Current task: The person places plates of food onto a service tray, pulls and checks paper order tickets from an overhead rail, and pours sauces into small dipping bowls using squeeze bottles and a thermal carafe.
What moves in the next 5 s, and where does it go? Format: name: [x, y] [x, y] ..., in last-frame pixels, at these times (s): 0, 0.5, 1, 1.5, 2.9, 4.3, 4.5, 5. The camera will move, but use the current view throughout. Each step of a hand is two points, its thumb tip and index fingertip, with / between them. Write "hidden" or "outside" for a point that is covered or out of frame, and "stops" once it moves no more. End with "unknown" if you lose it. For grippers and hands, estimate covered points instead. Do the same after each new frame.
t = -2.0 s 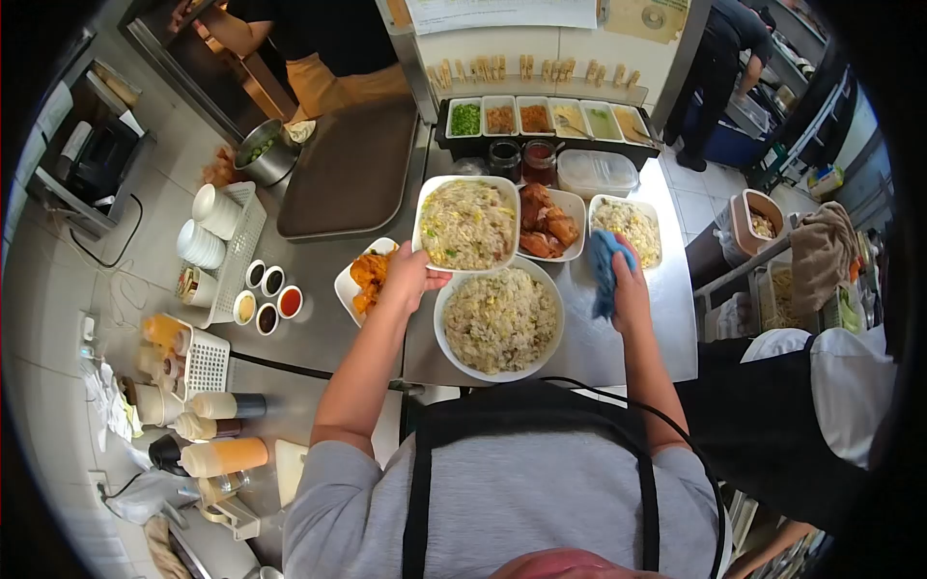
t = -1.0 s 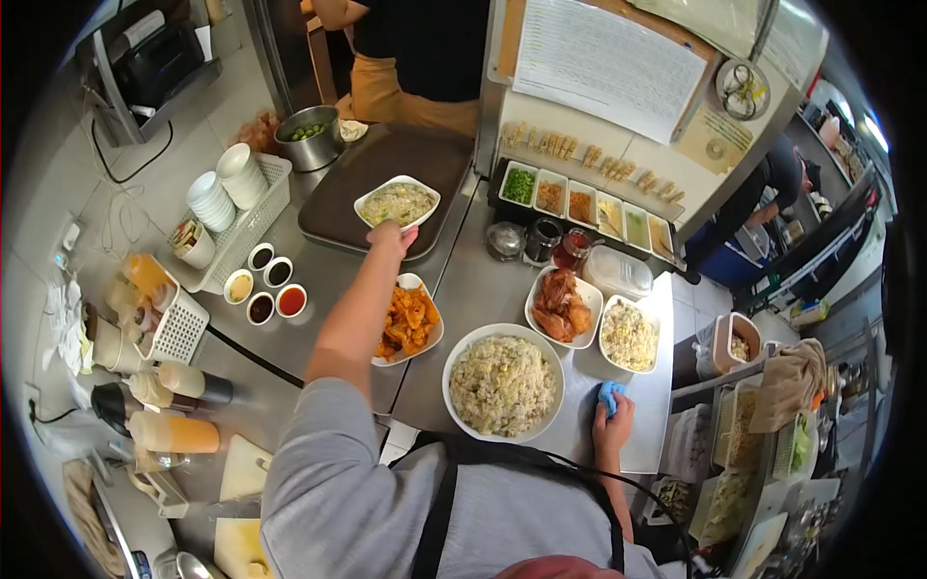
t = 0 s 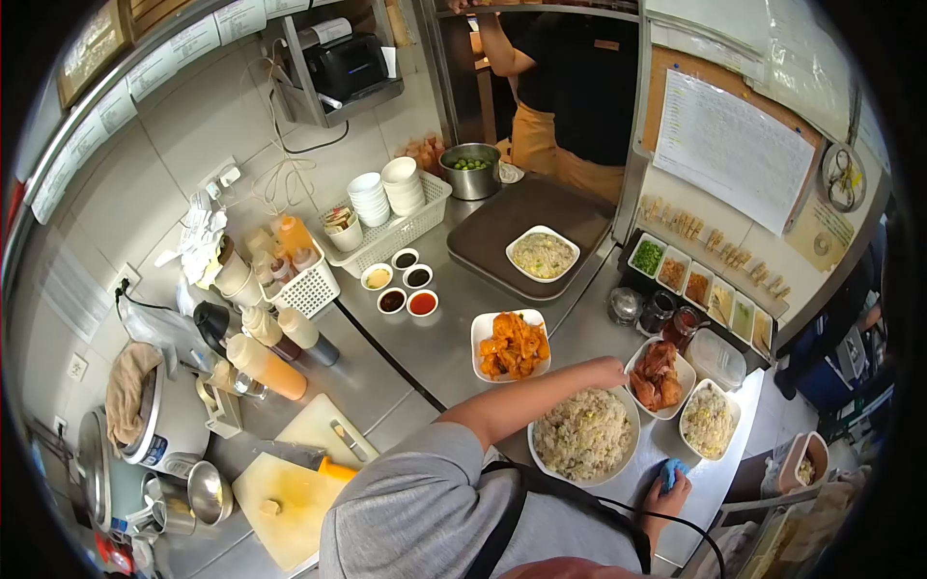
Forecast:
blue cloth: [672, 473] [672, 473] [667, 473] [693, 412] [663, 490] [657, 495] [657, 495] [646, 491]
white dish of roast chicken: [659, 378] [659, 378] [650, 362] [660, 376] [664, 421] [646, 428] [624, 423] [427, 400]
left hand: [626, 381]/[613, 383] [625, 381]/[622, 382] [626, 364]/[622, 364] [621, 375]/[630, 370] [624, 415]/[635, 407] [602, 422]/[615, 415] [578, 425]/[589, 419] [400, 428]/[404, 419]
right hand: [663, 481]/[679, 471] [663, 481]/[678, 471] [664, 480]/[674, 471] [712, 398]/[704, 383] [675, 467]/[670, 464] [694, 425]/[696, 433] [692, 454]/[695, 462] [648, 504]/[659, 475]

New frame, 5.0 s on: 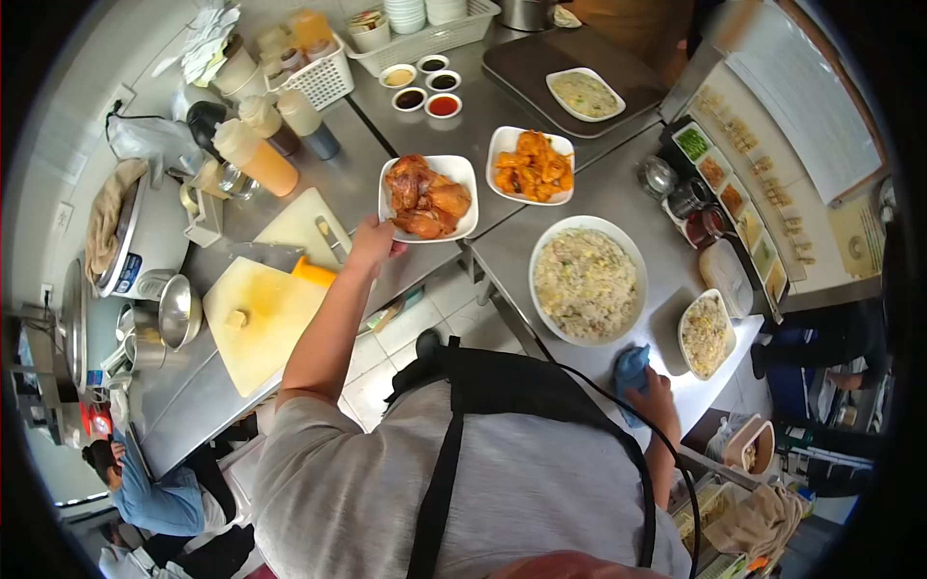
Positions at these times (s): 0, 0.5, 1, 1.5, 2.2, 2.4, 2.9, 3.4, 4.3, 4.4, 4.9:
blue cloth: [632, 379] [505, 293] [435, 189] [447, 211] [417, 156] [431, 182] [443, 187] [420, 194] [458, 216] stops
white dish of roast chicken: [429, 198] [371, 178] [378, 180] [383, 193] [377, 189] [377, 189] [359, 182] stops
squeeze bottle of dark sauce: [309, 124] [309, 124] [309, 124] [309, 124] [309, 124] [309, 124] [309, 124] [308, 122] [388, 174] [392, 182] [399, 174]
left hand: [391, 226]/[398, 218] [357, 221]/[366, 228] [333, 181]/[347, 192] [337, 193]/[346, 208] [334, 190]/[348, 200] [334, 191]/[348, 199] [318, 188]/[328, 207] [318, 121]/[293, 116] [286, 196]/[293, 186] [274, 203]/[282, 194] [259, 210]/[266, 202]
right hand: [629, 395]/[647, 368] [509, 305]/[516, 275] [420, 166]/[443, 170] [435, 185]/[451, 193] [413, 166]/[408, 159] [427, 171]/[419, 170] [435, 197]/[429, 180] [416, 200]/[410, 185] [416, 191]/[389, 151] [423, 194]/[391, 160] [433, 177]/[400, 152]

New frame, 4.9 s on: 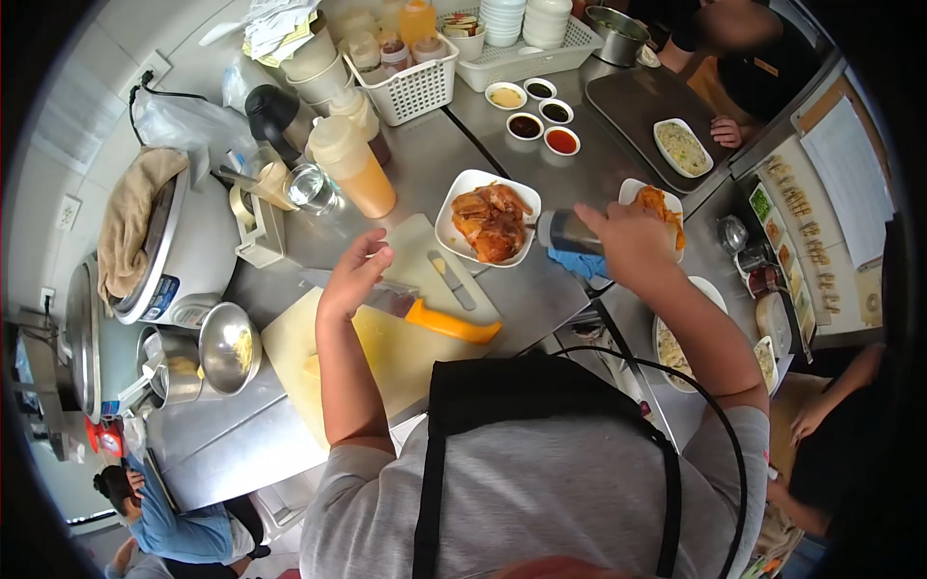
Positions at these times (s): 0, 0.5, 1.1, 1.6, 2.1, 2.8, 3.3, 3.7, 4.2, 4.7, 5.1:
white dish of roast chicken: [488, 219] [488, 219] [488, 219] [487, 218] [478, 218] [599, 96] [628, 98] stops
white dish of orange glazed pieces: [655, 214] [655, 214] [655, 214] [655, 214] [655, 214] [655, 214] [655, 214] [644, 226] [684, 235] [714, 243] [712, 242]
squeeze bottle of dark sauce: [575, 232] [569, 231] [424, 138] [408, 152] stops
left hand: [390, 248]/[385, 233] [438, 235]/[431, 211] [443, 128]/[388, 92] [417, 137]/[366, 121] [446, 217]/[447, 227] [592, 106]/[594, 107] [632, 110]/[631, 115] [625, 204]/[617, 206] [678, 234]/[670, 216] [726, 261]/[723, 234] [829, 439]/[855, 425]
right hand: [620, 246]/[586, 211] [587, 271]/[586, 210] [529, 273]/[538, 255] [503, 255]/[512, 240] [694, 269]/[680, 251] [741, 326]/[742, 315] [745, 335]/[749, 326] [727, 370]/[739, 367] [721, 377]/[722, 366] [753, 369]/[751, 367] [739, 319]/[739, 303]

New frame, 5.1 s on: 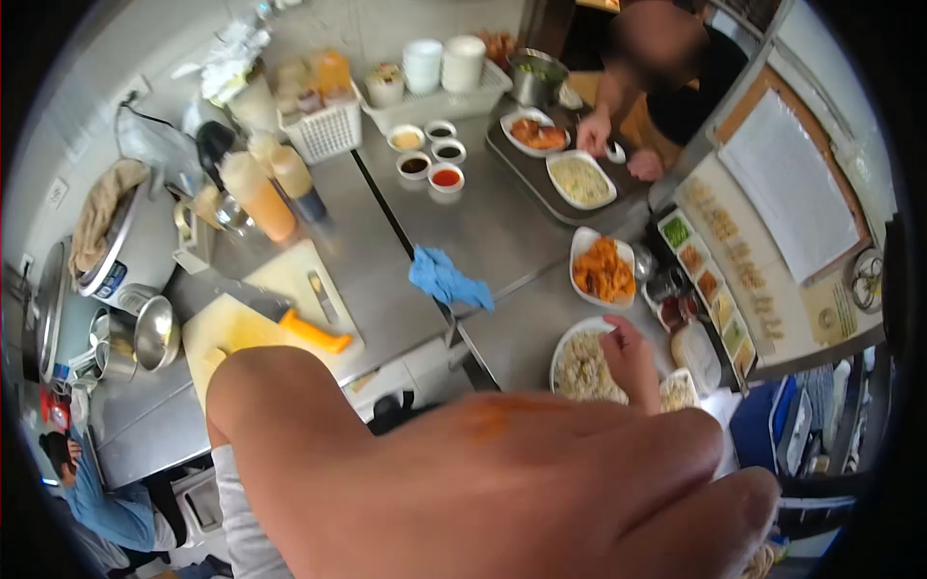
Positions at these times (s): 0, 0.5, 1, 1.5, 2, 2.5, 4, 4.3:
blue cloth: [448, 281] [437, 278] [438, 283] [474, 273] [478, 257] stops
paper order ticket: hidden hidden hidden hidden hidden hidden outside [517, 189]
left hand: [618, 470]/[693, 454] [301, 392]/[331, 315] [355, 294]/[364, 250] [485, 123]/[487, 116] [503, 199]/[503, 192] [475, 184]/[481, 179] outside [496, 191]/[503, 196]
right hand: [605, 340]/[609, 323] [458, 295]/[465, 276] [436, 285]/[436, 267] [471, 272]/[469, 261] [528, 260]/[532, 249] [506, 276]/[515, 273] [498, 268]/[504, 267] [527, 216]/[529, 206]

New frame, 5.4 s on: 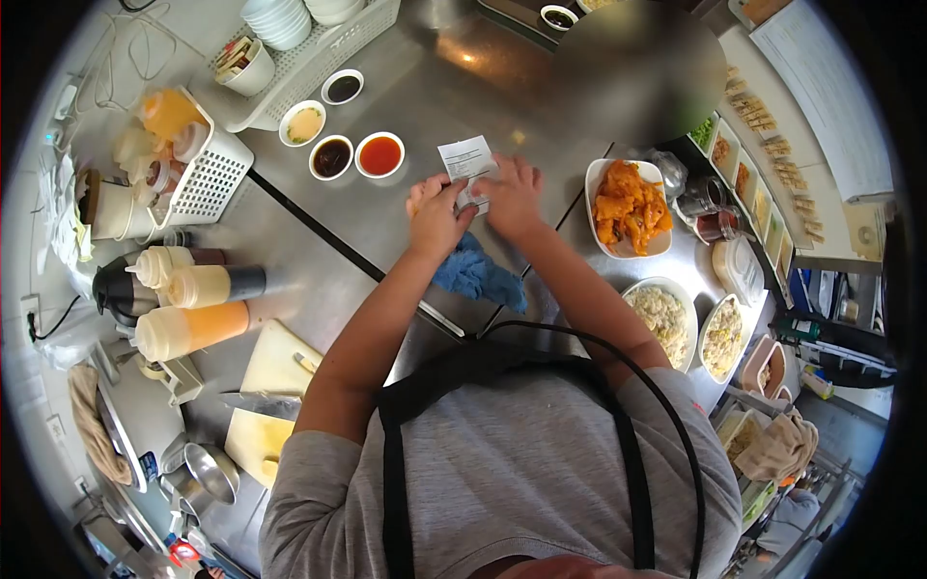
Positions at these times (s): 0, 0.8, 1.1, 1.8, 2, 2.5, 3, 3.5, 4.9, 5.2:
blue cloth: [478, 275] [478, 275] [478, 275] [478, 275] [478, 275] [478, 275] [469, 276] [435, 342] [427, 305] [399, 374]
paper order ticket: [469, 169] [473, 167] outside hidden hidden hidden hidden hidden hidden hidden
left hand: [472, 211]/[466, 182] [462, 207]/[468, 186] [387, 28]/[408, 6] unknown
right hand: [494, 195]/[486, 191] [525, 165]/[526, 148] [514, 124]/[519, 106] [494, 114]/[505, 95] [495, 115]/[506, 96] [494, 119]/[505, 96] [447, 261]/[443, 234] [422, 235]/[403, 272] [421, 257]/[410, 302] [353, 341]/[368, 382]

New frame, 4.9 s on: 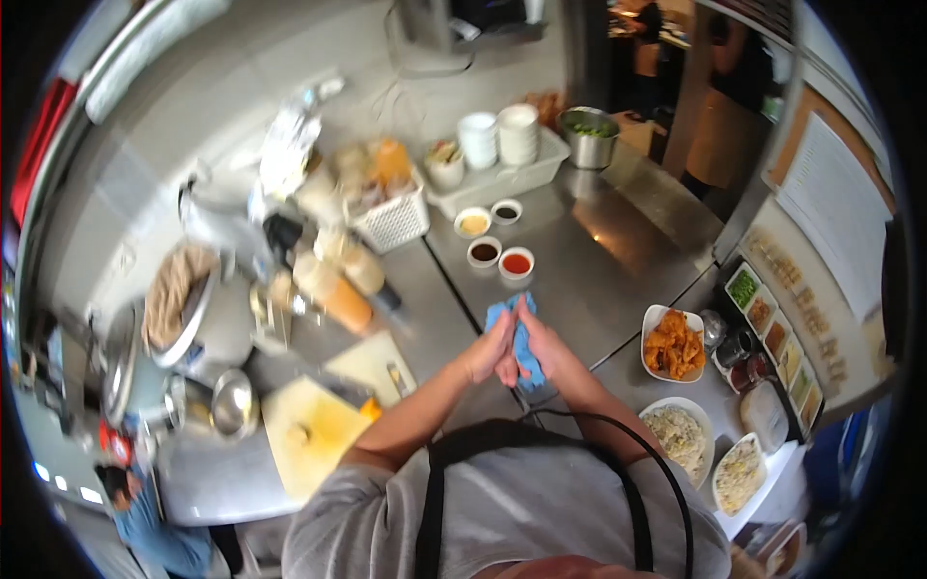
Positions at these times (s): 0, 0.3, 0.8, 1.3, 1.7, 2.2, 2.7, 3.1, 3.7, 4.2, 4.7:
blue cloth: [519, 340] [488, 367] [479, 336] [497, 406] [619, 514] [608, 519] [622, 550] [677, 559] [677, 545] stops
small metal condiment spoon: hidden hidden hidden hidden hidden hidden [791, 384] [791, 384] hidden hidden [783, 353]
left hand: [503, 308]/[521, 305] [483, 331]/[478, 312] [356, 359]/[350, 341] [352, 386]/[359, 370] [426, 384]/[436, 369] [592, 436]/[596, 423] [610, 395]/[612, 389] [647, 372]/[643, 369] [651, 361]/[650, 360] [644, 347]/[640, 338] [644, 349]/[640, 340]
right hand: [530, 304]/[510, 333] [478, 318]/[464, 360] [445, 323]/[460, 323] [476, 425]/[467, 415] [621, 533]/[619, 525] [592, 528]/[593, 514] [613, 566]/[615, 564] [682, 578]/[683, 573] [777, 356]/[778, 356] [794, 337]/[793, 336] [788, 361]/[789, 360]

